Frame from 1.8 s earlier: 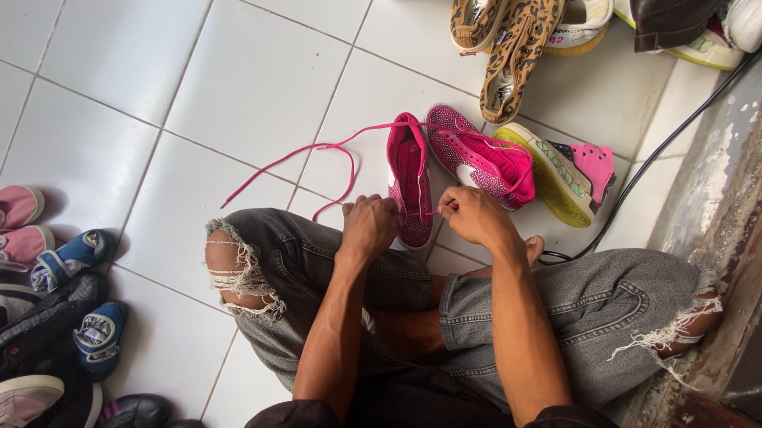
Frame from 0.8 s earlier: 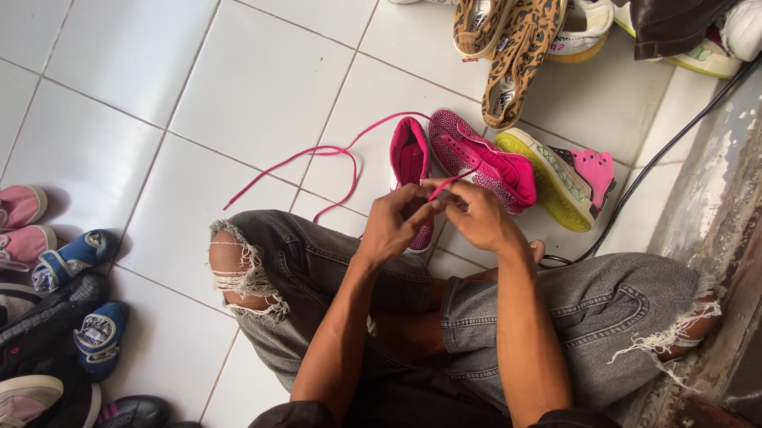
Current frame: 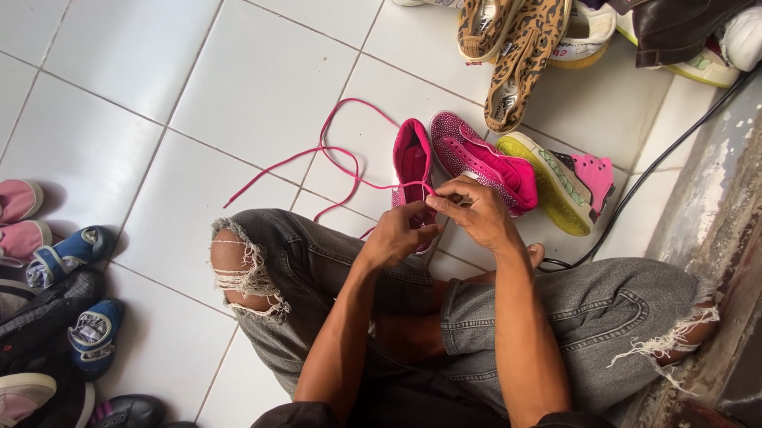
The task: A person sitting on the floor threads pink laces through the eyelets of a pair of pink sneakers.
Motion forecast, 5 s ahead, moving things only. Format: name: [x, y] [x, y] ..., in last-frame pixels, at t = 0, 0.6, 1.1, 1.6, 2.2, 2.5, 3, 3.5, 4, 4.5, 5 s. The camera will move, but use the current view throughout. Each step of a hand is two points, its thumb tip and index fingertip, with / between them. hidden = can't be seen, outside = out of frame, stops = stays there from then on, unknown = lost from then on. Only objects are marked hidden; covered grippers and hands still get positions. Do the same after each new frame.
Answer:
left hand: [441, 230]/[437, 219] [425, 196]/[424, 199] [379, 173]/[376, 186] [434, 195]/[424, 200] [392, 183]/[388, 187] [479, 232]/[469, 231] [400, 192]/[400, 188] [402, 193]/[398, 194] [399, 194]/[397, 194] [400, 219]/[398, 221] [387, 203]/[391, 207]
right hand: [429, 202]/[433, 194] [433, 204]/[424, 192] [447, 226]/[445, 226] [429, 214]/[425, 206] [470, 230]/[466, 220] [449, 189]/[443, 174] [440, 209]/[435, 197] [420, 215]/[417, 211] [414, 217]/[409, 210] [411, 215]/[407, 208] [410, 211]/[410, 214]

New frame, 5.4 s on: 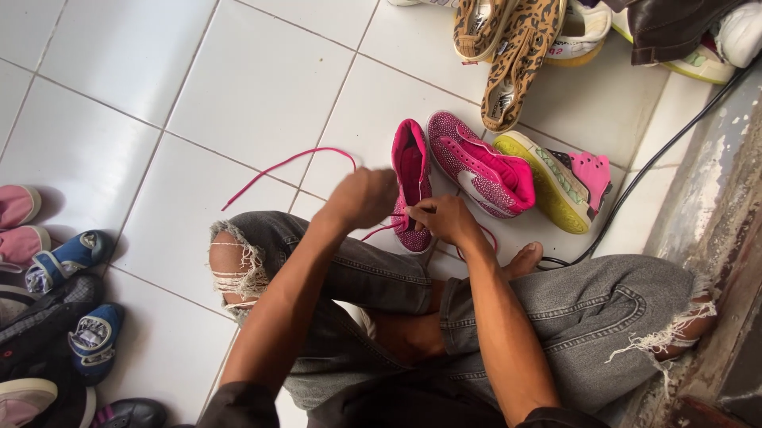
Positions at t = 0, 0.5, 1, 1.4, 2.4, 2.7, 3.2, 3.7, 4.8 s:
pink shoelace: [352, 159] [354, 159] [358, 168] [356, 163] [357, 164] [368, 160] [354, 167] stops
left hand: [395, 188]/[392, 189] [407, 201]/[395, 208] [346, 151]/[357, 158] [402, 220]/[397, 221] [335, 178]/[331, 168] [366, 194]/[363, 154] [393, 218]/[400, 216] [388, 218]/[395, 218] [395, 216]/[397, 219]
right hand: [409, 212]/[411, 223] [414, 203]/[420, 229] [414, 204]/[415, 223] [424, 205]/[436, 211] [422, 217]/[430, 214] [426, 232]/[423, 218] [430, 221]/[426, 221] [437, 224]/[432, 215] [412, 220]/[413, 216]

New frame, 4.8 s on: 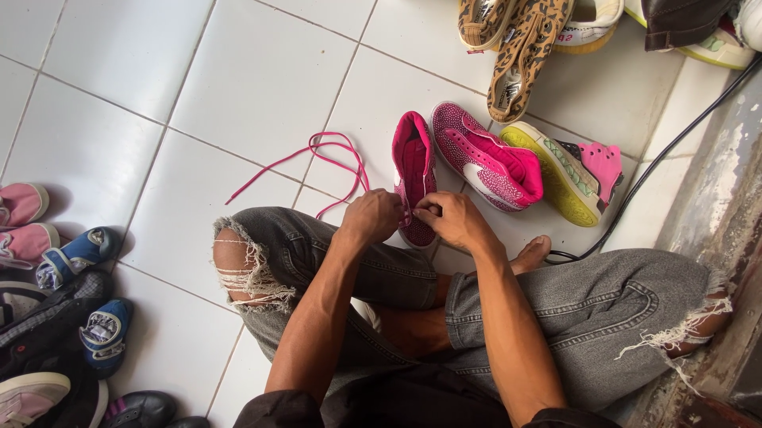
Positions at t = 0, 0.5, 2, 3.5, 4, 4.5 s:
pink shoelace: [357, 159] [359, 158] [358, 160] [364, 143] [366, 141] [423, 189]
left hand: [398, 210]/[400, 212] [392, 213]/[405, 210] [409, 188]/[417, 179] [435, 209]/[434, 203] [441, 209]/[443, 214] [419, 198]/[427, 199]
right hand: [416, 214]/[417, 210] [426, 221]/[419, 208] [437, 194]/[434, 191] [446, 180]/[442, 178] [476, 166]/[461, 155] [547, 149]/[551, 134]

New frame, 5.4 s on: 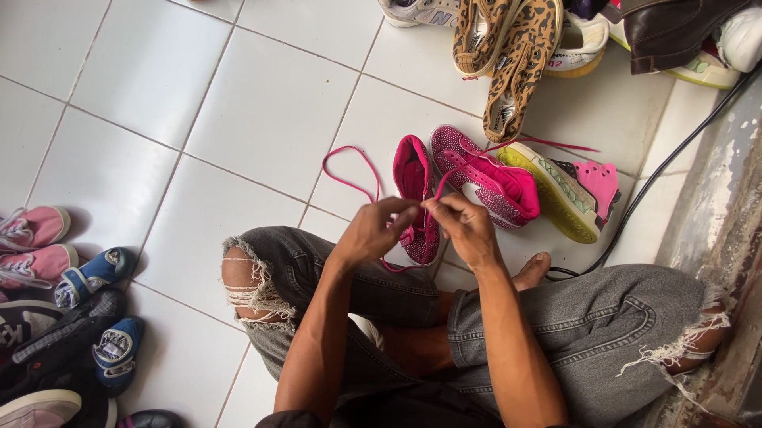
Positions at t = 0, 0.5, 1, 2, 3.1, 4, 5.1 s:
pink shoelace: [426, 204] [413, 193] [420, 195] [401, 214] [376, 176] [378, 176] [372, 191]
left hand: [416, 217]/[424, 213] [416, 199]/[417, 192] [422, 205]/[417, 198] [383, 224]/[383, 223] [425, 210]/[419, 204] [431, 208]/[433, 194] [418, 227]/[426, 226]
right hand: [430, 208]/[426, 207] [417, 212]/[415, 209] [426, 206]/[421, 195] [498, 179]/[489, 180] [421, 208]/[417, 200] [418, 212]/[411, 211] [438, 230]/[442, 223]

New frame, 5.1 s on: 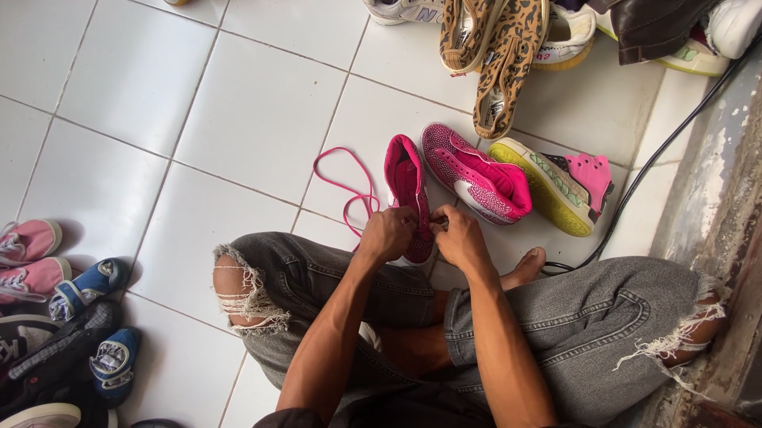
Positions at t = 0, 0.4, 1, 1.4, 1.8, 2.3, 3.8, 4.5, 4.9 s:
pink shoelace: [363, 190] [363, 190] [363, 190] [364, 196] [429, 221] [368, 185] [368, 185] [368, 181] [363, 177]
pink and black high-top with yellow sole: [555, 185] [555, 185] [555, 185] [555, 185] [555, 185] [555, 185] [582, 114] [592, 113] [592, 113]
left hand: [410, 224]/[418, 223] [414, 225]/[419, 220] [420, 224]/[423, 223] [417, 218]/[415, 222] [412, 220]/[412, 221] [413, 207]/[414, 210] [409, 213]/[410, 214] [402, 208]/[405, 206] [378, 211]/[388, 194]
right hand: [431, 227]/[434, 219] [432, 227]/[431, 219] [428, 228]/[431, 225] [449, 222]/[450, 219] [516, 194]/[516, 192] [546, 184]/[546, 166] [601, 137]/[612, 117] [437, 234]/[435, 220] [429, 222]/[437, 228]

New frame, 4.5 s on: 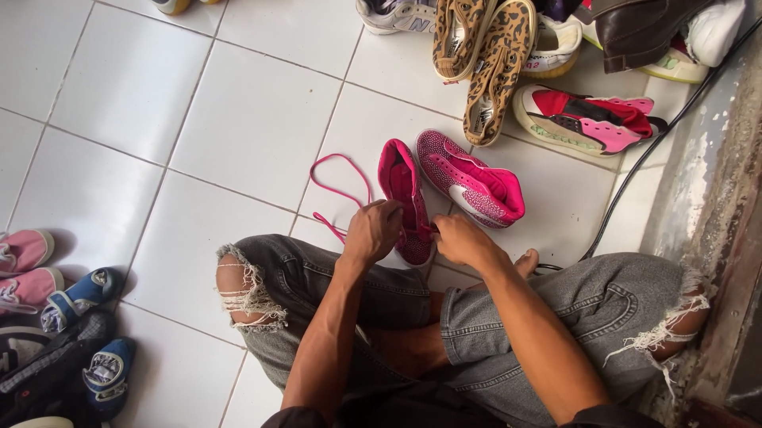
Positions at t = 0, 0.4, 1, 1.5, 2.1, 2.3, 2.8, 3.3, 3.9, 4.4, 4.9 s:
pink shoelace: [367, 188] [363, 184] [380, 214] [367, 180] [366, 182] [367, 182] stops
left hand: [401, 214]/[404, 212] [378, 217]/[387, 200] [383, 198]/[381, 168] [399, 208]/[408, 184] [398, 196]/[410, 194] [399, 200]/[408, 204] [374, 220]/[387, 204] [393, 228]/[398, 223] [404, 226]/[407, 221] stops
right hand: [436, 239]/[433, 226] [428, 228]/[435, 233] [452, 200]/[470, 192] [428, 227]/[434, 230] [422, 231]/[428, 233] [436, 210]/[447, 223] [430, 229]/[435, 222] [435, 229]/[435, 231] [412, 221]/[404, 209] [413, 226]/[406, 217] [411, 232]/[406, 217]

